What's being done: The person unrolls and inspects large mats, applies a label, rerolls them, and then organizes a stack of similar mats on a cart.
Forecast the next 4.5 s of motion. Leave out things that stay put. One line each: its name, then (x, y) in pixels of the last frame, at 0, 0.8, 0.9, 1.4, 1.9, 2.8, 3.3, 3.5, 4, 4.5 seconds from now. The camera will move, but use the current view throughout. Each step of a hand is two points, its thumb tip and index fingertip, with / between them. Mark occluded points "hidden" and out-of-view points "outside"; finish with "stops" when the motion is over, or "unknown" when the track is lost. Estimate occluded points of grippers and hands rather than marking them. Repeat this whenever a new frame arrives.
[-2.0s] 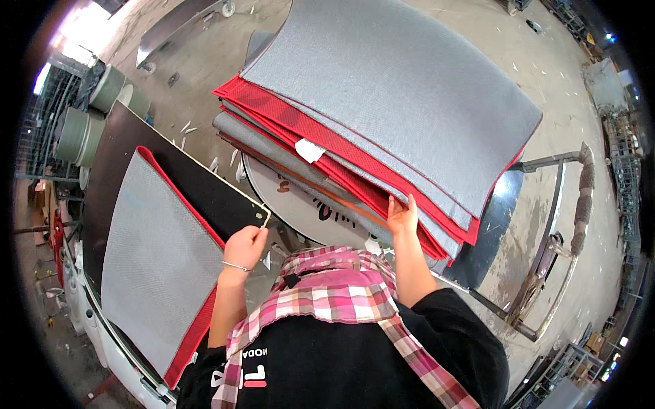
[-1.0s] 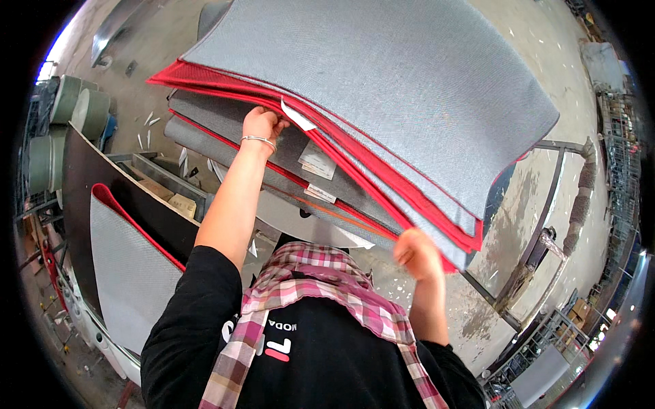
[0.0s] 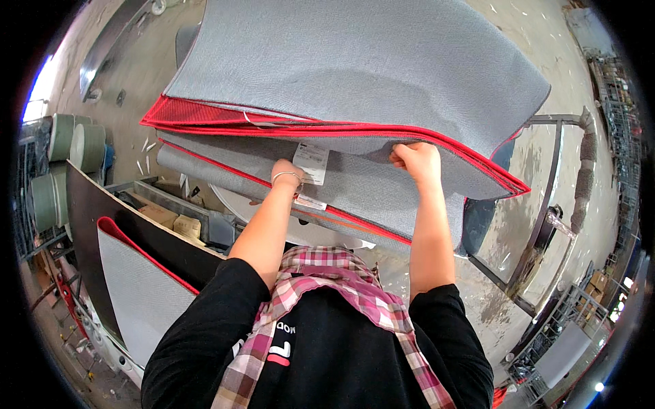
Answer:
bunch of folded grey mats with red borders: (353, 72) (361, 81) (360, 79) (364, 86) (337, 151) (324, 150) (284, 146) (295, 143) (290, 149) (313, 155)
left hand: (301, 172)/(294, 172) (254, 140)/(263, 138) (251, 142)/(260, 141) (220, 146)/(231, 144) (222, 232)/(217, 221) (217, 242)/(212, 231) (220, 251)/(214, 241) (223, 242)/(217, 231) (223, 240)/(216, 229) (222, 213)/(212, 200)
right hand: (398, 149)/(396, 157) (411, 234)/(404, 227) (417, 233)/(410, 227) (404, 267)/(404, 265) (394, 351)/(383, 347) (410, 130)/(410, 134) (351, 70)/(347, 68) (400, 97)/(405, 97) (389, 114)/(398, 108) (384, 140)/(405, 135)

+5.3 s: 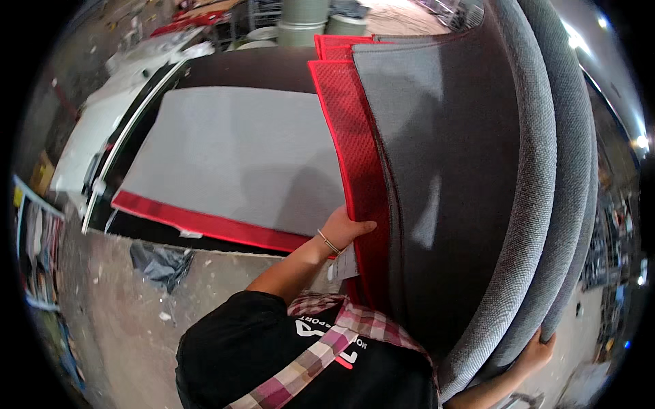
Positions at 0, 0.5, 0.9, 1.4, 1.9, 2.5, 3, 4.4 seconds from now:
bunch of folded grey mats with red borders: (461, 194) (281, 137) (256, 154) (294, 152) (359, 132) stops
folded grey mats with plain red border: (523, 262) (523, 262) (523, 262) (523, 262) (476, 269) (491, 256) (491, 261) (462, 267)
left hand: (370, 222)/(368, 207) (199, 201)/(198, 200) (191, 228)/(193, 229) (174, 226)/(161, 231) (230, 151)/(223, 143) (444, 269)/(435, 273) (446, 237)/(446, 244) (408, 248)/(396, 239)
right hand: (537, 323)/(550, 323) (326, 13)/outside (287, 140)/(291, 126) (422, 338)/(417, 338) (434, 324)/(430, 321) (497, 302)/(490, 305) (460, 320)/(459, 323) (496, 305)/(494, 310)

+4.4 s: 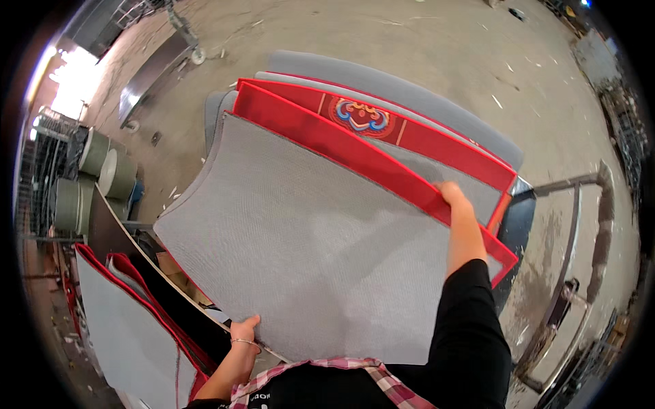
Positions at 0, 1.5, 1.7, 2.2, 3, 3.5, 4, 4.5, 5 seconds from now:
folded grey mats with plain red border: (327, 245) (199, 253) (143, 294) (144, 383) (137, 354) stops
bunch of grey and orange mats with ornamented red border: (384, 133) (384, 133) (384, 133) (384, 133) (384, 133) (349, 202) (346, 168) (351, 189) (349, 153)
left hand: (258, 319)/(250, 313) (234, 382)/(220, 360) outside/(200, 401) outside outside (274, 372)/(272, 362) (293, 282)/(290, 278) (277, 232)/(278, 224) (282, 250)/(272, 240)
right hand: (433, 185)/(439, 187) (505, 337)/(513, 314) outside unknown

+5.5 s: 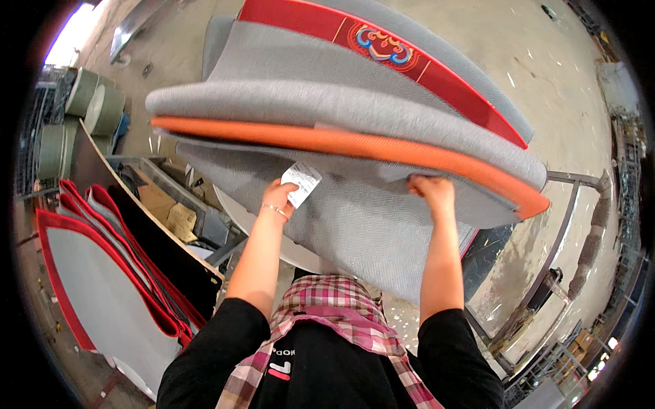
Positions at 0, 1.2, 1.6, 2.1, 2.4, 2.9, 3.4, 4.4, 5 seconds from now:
bunch of grey and orange mats with ornamented red border: (353, 102) (350, 171) (341, 208) (325, 186) (317, 181) (301, 195) (273, 132) (125, 321) (99, 305)
left hand: (293, 187)/(292, 178) (250, 211)/(261, 201) (276, 260)/(289, 256) (272, 266)/(284, 263) (276, 262)/(288, 259) (282, 252)/(294, 245) (272, 298)/(277, 286) (162, 359)/(160, 350) (161, 367)/(162, 365)
right hand: (412, 178)/(411, 182) (382, 319)/(387, 311) (393, 361)/(386, 362) (444, 154)/(446, 158) (432, 182)/(423, 192) (426, 194)/(435, 190) (468, 304)/(472, 290) (157, 401)/(155, 395) (387, 303)/(384, 299)

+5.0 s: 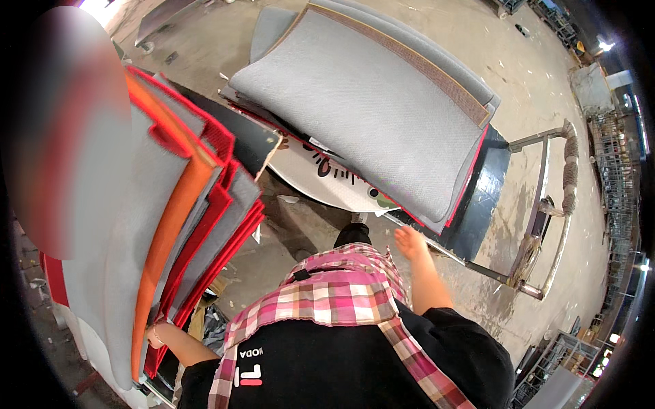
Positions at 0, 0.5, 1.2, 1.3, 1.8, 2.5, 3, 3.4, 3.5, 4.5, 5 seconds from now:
bunch of grey and red mats with brown border: (363, 112) (372, 109) (381, 112) (381, 113) (376, 86) (376, 97) (376, 92) (375, 83) (375, 83) (367, 117) (381, 116)
left hand: (139, 313)/(140, 312) (301, 249)/(297, 241) (351, 105)/(354, 110) (348, 110)/(351, 115) (316, 133)/(319, 135) (311, 101)/(312, 97) (319, 93)/(318, 89) (337, 160)/(327, 166) (336, 161)/(328, 166) (290, 129)/(299, 128) (291, 116)/(300, 115)
right hand: (406, 227)/(402, 227) (420, 183)/(419, 180) (399, 192)/(391, 195) (408, 186)/(399, 186) (445, 107)/(439, 112) (450, 127)/(442, 131) (400, 134)/(402, 134) (403, 106)/(405, 114) (402, 109)/(405, 116) (418, 214)/(409, 217) (454, 203)/(446, 200)

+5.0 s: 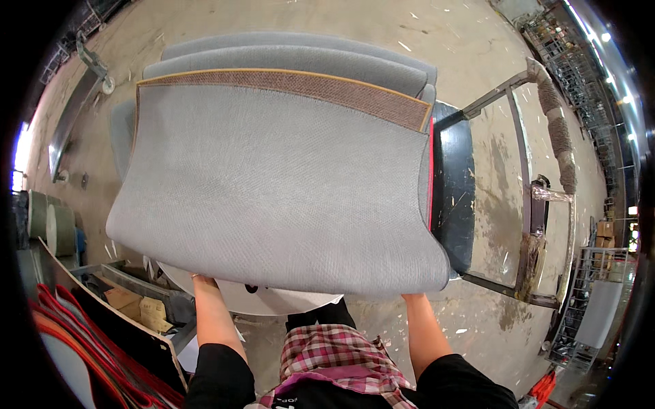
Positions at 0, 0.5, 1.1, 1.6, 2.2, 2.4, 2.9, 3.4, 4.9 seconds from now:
bunch of grey and red mats with brown border: (281, 179) (339, 259) (290, 257) (273, 252) (267, 250) (273, 204) hidden hidden outside
left hand: (183, 246)/(193, 233) (221, 328)/(235, 315) (255, 353)/(265, 346) (264, 347)/(273, 342) (264, 335)/(271, 327) (273, 299)/(278, 291) (204, 396)/(199, 376) unknown
right hand: (418, 257)/(407, 249) (468, 335)/(460, 327) (461, 163)/(460, 157) (362, 165)/(370, 166) (389, 188)/(399, 185) (501, 178)/(499, 165) unknown

